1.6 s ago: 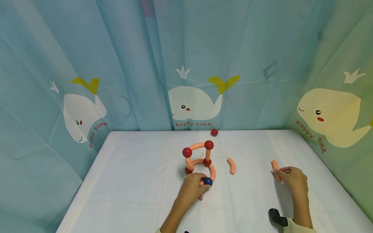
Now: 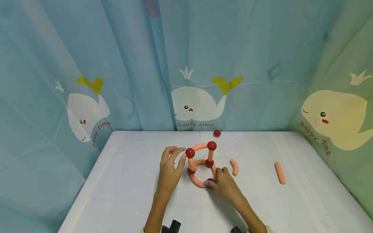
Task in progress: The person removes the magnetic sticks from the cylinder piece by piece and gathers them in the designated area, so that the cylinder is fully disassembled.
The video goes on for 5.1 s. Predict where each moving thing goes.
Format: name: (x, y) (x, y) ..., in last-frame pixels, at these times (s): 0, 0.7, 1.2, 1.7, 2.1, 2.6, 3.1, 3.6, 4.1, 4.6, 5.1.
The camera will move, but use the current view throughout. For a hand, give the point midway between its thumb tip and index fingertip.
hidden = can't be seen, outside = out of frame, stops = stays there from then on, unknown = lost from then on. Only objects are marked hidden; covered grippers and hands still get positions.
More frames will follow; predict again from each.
curved peach magnetic stick: (192, 165) (199, 171) (206, 175) (210, 176) (210, 176) (210, 175) (212, 175) (214, 174) (215, 174) (219, 172) (237, 163)
curved peach magnetic stick: (199, 146) (196, 150) (196, 154) stops
red magnetic ball: (212, 146) (206, 144) (202, 147) stops
red magnetic ball: (190, 153) (194, 162) (200, 169) (203, 170) stops
left hand: (193, 153) (202, 161) (209, 169) stops
right hand: (217, 182) (222, 172) (223, 170) (224, 168) (218, 165) (213, 175) (215, 176) (216, 175) (216, 175) (219, 172) (240, 157)

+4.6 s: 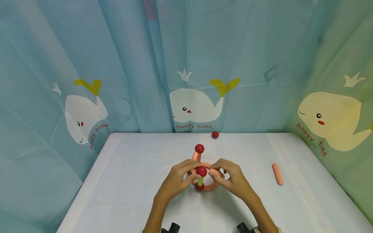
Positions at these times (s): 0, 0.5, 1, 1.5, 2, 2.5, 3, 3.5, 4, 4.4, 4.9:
curved peach magnetic stick: (217, 173) (235, 164) (241, 165) (241, 170) stops
curved peach magnetic stick: (194, 158) (194, 158) (194, 158) (194, 158) (194, 158) (195, 158) (194, 158) (194, 158) (194, 158) (194, 168) (198, 170)
red magnetic ball: (199, 149) (199, 149) (199, 149) (199, 149) (199, 149) (199, 149) (199, 149) (199, 149) (199, 149) (194, 153) (192, 155)
red magnetic ball: (201, 172) (201, 172) (201, 172) (201, 172) (202, 172) (202, 172) (202, 172) (201, 172) (201, 172) (208, 173) (211, 171)
right hand: (217, 173) (238, 158) (247, 160) (249, 167) (249, 170) (248, 169) (237, 162) (216, 176) (221, 177) (221, 170) (221, 161)

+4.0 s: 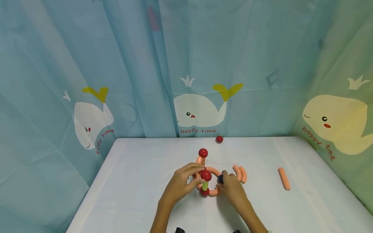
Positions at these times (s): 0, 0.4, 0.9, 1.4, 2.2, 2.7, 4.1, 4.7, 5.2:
curved peach magnetic stick: (198, 161) (198, 172) (202, 173) (202, 173) (202, 173) (203, 175) (193, 172) hidden hidden
red magnetic ball: (203, 153) (198, 156) (196, 159) stops
red magnetic ball: (206, 175) (212, 177) (216, 175) stops
left hand: (212, 176) (217, 178) (215, 176) (215, 176) (215, 176) (214, 178) (205, 177) (204, 173) (204, 172)
right hand: (226, 181) (226, 174) (225, 165) (225, 174) (221, 176) (221, 175) (220, 176) (227, 157) (206, 157)

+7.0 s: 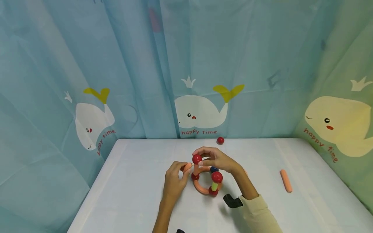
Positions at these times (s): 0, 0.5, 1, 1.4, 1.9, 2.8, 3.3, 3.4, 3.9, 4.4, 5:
curved peach magnetic stick: (186, 168) (176, 170) (167, 173) (167, 175) (166, 176) stops
red magnetic ball: (197, 159) (197, 160) (196, 160) (197, 159) (196, 159) (195, 161) (199, 152) (202, 149) (226, 137) (227, 140) (227, 140)
left hand: (197, 168) (184, 166) (176, 174) (175, 174) (187, 167) (204, 169) (205, 167) stops
right hand: (203, 160) (204, 160) (204, 160) (203, 160) (203, 160) (201, 161) (205, 153) (209, 149) (232, 137) (234, 141) (234, 140)

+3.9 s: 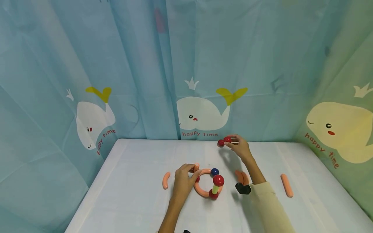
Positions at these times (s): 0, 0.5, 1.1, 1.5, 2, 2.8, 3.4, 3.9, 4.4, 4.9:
left hand: (207, 168) (206, 168) (205, 168) (205, 166) (206, 176) (222, 188) stops
right hand: (234, 139) (235, 143) (235, 143) (237, 143) (239, 134) (225, 180) stops

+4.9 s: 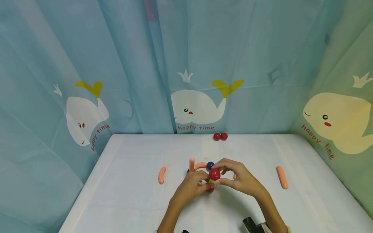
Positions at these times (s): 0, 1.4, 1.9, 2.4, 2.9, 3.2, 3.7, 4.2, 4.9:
red magnetic ball: (214, 174) (226, 151) (235, 138) (233, 139) stops
right hand: (221, 177) (232, 151) (242, 137) (240, 139) (239, 137) (239, 136) (241, 137) (241, 134) (224, 175)

